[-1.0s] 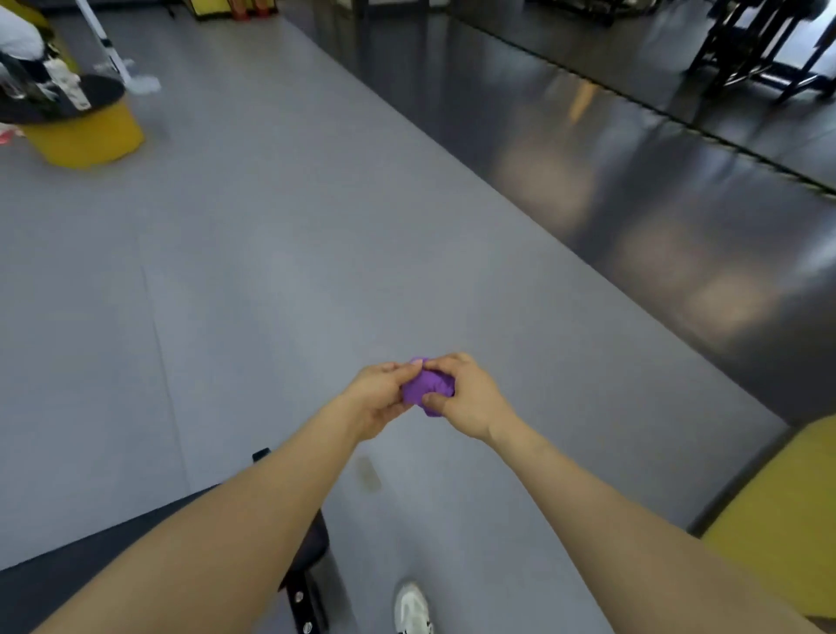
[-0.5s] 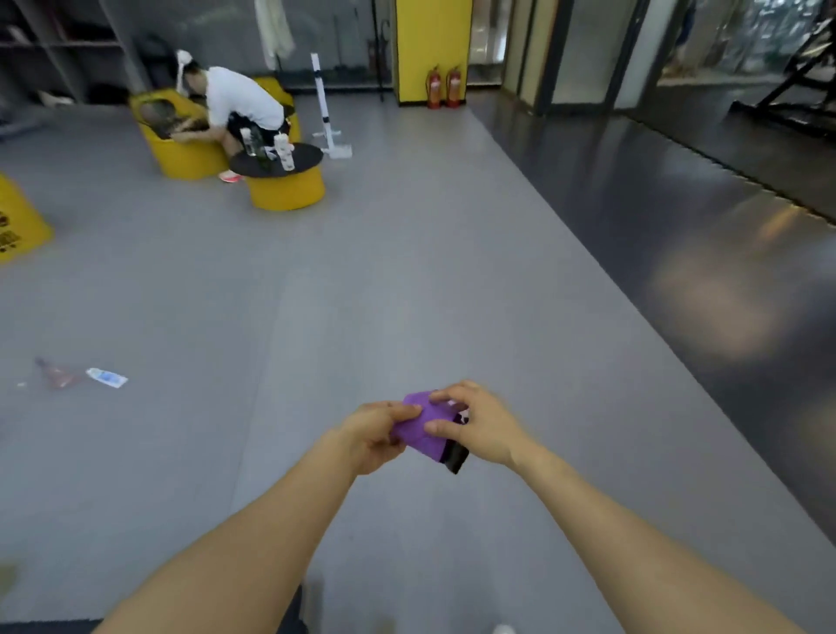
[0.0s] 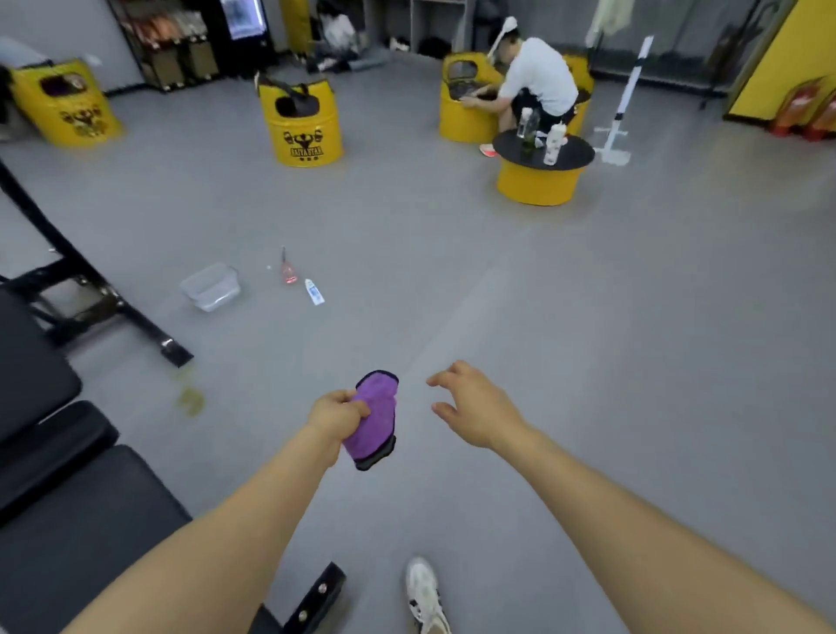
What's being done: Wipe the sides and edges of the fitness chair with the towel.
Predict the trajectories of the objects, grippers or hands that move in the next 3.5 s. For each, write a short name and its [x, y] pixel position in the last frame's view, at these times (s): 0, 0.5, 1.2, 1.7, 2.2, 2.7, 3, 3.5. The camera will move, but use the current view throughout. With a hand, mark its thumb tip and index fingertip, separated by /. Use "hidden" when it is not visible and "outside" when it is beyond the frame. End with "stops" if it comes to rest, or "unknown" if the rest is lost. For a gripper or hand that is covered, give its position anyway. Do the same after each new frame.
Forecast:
purple towel with black edging: [374, 418] [314, 285] [201, 213] [157, 180] [155, 205] [178, 274] [183, 283] [183, 284]
left hand: [365, 412]/[368, 401] [300, 272]/[301, 269] [185, 205]/[187, 207] [150, 178]/[149, 171] [151, 206]/[145, 207] [171, 279]/[165, 286] [175, 292]/[170, 293] [179, 292]/[174, 288]
right hand: [434, 396]/[428, 371] [351, 249]/[346, 241] [219, 176]/[214, 177] [173, 174]/[162, 171] [162, 203]/[163, 197] [182, 265]/[180, 262] [190, 273]/[188, 276] [182, 274]/[182, 276]

